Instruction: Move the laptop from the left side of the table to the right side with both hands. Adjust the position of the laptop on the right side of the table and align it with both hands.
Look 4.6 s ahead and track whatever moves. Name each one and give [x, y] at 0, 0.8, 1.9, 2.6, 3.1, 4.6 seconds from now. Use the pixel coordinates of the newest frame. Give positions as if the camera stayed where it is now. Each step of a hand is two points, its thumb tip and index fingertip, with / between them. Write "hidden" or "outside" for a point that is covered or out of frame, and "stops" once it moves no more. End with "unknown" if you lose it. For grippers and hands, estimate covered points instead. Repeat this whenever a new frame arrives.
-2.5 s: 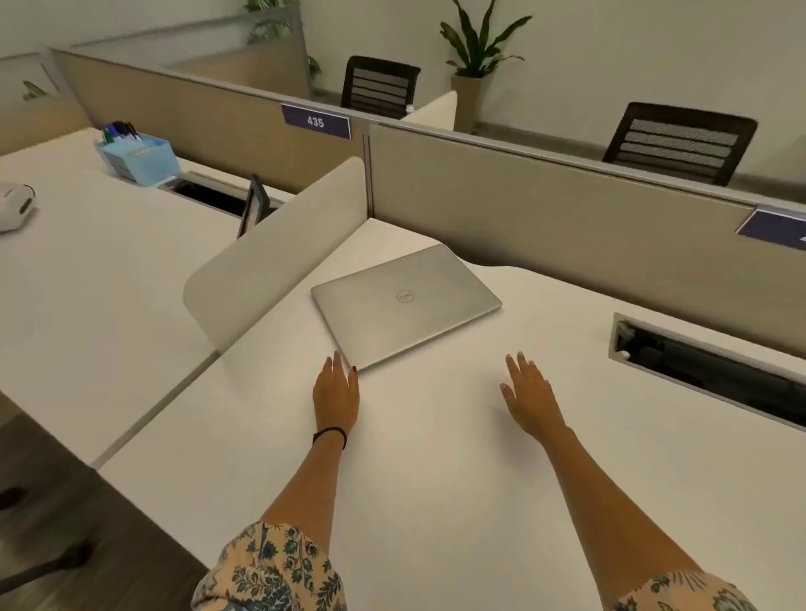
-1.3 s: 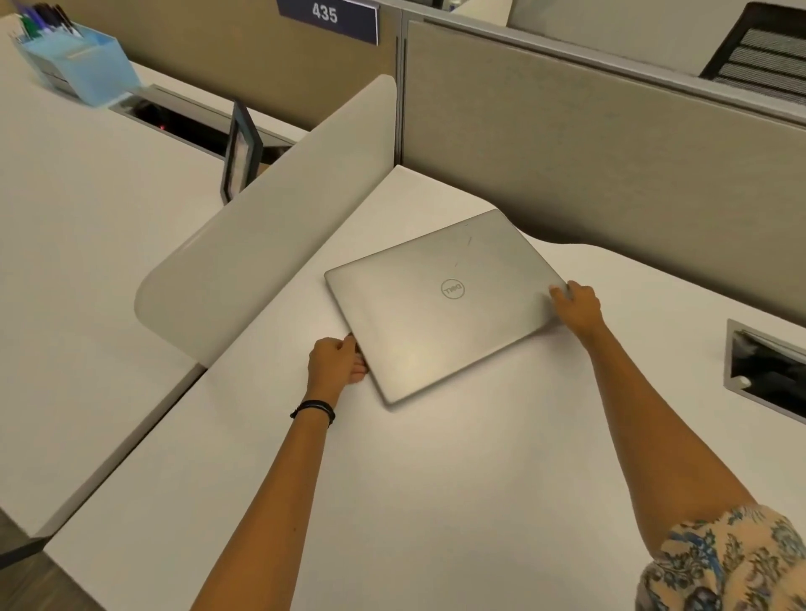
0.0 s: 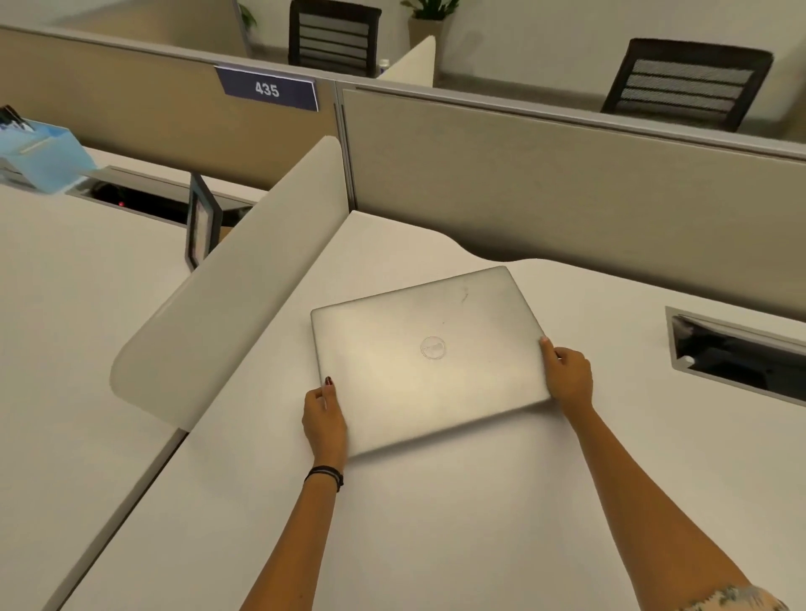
silver Dell laptop: [433, 350] [529, 426] outside outside outside outside
left hand: [326, 380]/[335, 395] [385, 409]/[389, 413] [643, 601]/[630, 593] outside [628, 608]/outside outside
right hand: [543, 338]/[558, 371] [669, 456]/[658, 488] outside outside outside outside

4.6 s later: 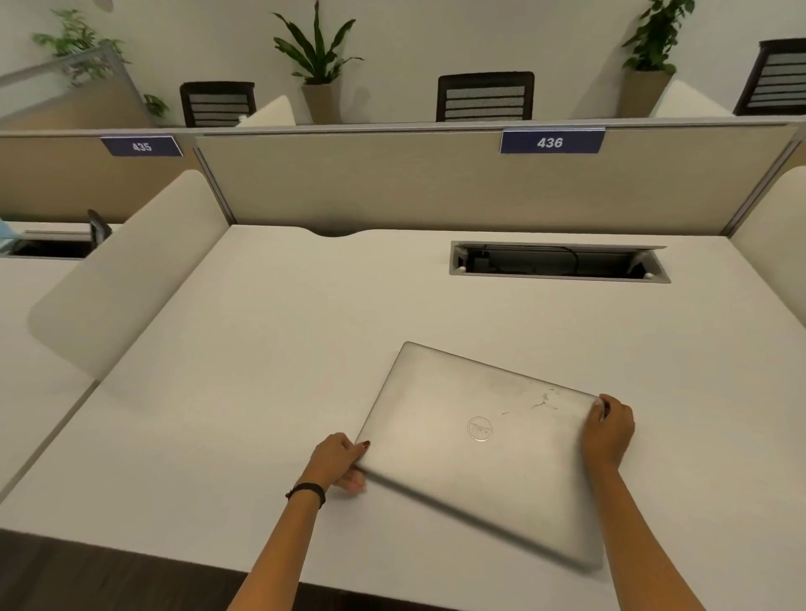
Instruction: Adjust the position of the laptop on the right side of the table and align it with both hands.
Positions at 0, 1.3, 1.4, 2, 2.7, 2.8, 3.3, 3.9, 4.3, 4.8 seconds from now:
silver Dell laptop: [480, 432] [481, 432] [481, 432] [480, 432] [479, 432] [479, 432] [477, 430] [470, 408] [461, 391] [459, 393]
left hand: [368, 445]/[351, 458] [364, 457]/[351, 454] [364, 457]/[351, 455] [366, 420]/[351, 426] [386, 391]/[373, 410] [387, 389]/[374, 411] [392, 378]/[378, 399] [378, 375]/[368, 398] [371, 368]/[361, 388] [371, 368]/[360, 386]
right hand: [601, 407]/[598, 404] [602, 412]/[602, 402] [601, 412]/[602, 402] [608, 439]/[607, 428] [599, 448]/[604, 469] [597, 445]/[603, 467] [608, 438]/[599, 468] [594, 417]/[583, 438] [576, 390]/[567, 411] [565, 380]/[565, 403]

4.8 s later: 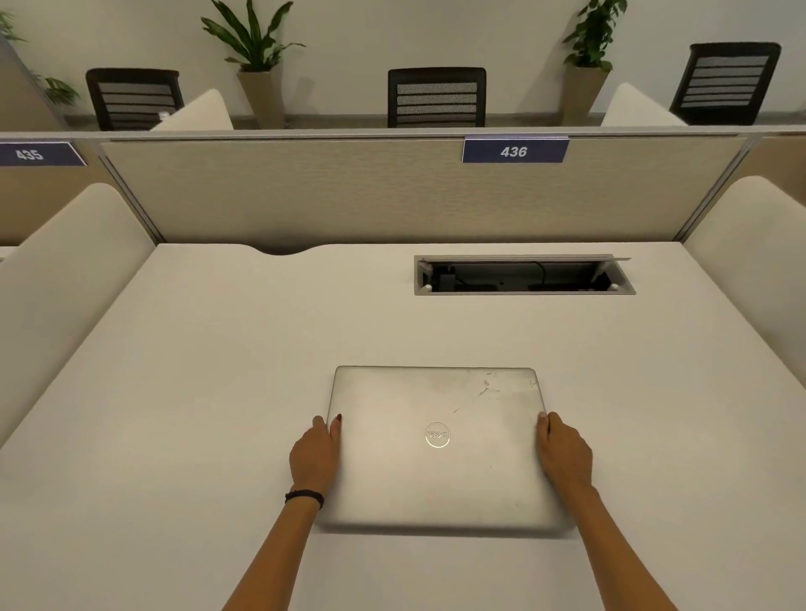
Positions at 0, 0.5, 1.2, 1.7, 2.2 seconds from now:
left hand: [336, 419]/[324, 441] [334, 416]/[324, 440] [331, 417]/[322, 437] [316, 446]/[312, 476] [317, 450]/[316, 462]
right hand: [547, 416]/[549, 441] [545, 410]/[546, 434] [549, 416]/[548, 440] [562, 452]/[558, 477] [558, 449]/[558, 443]

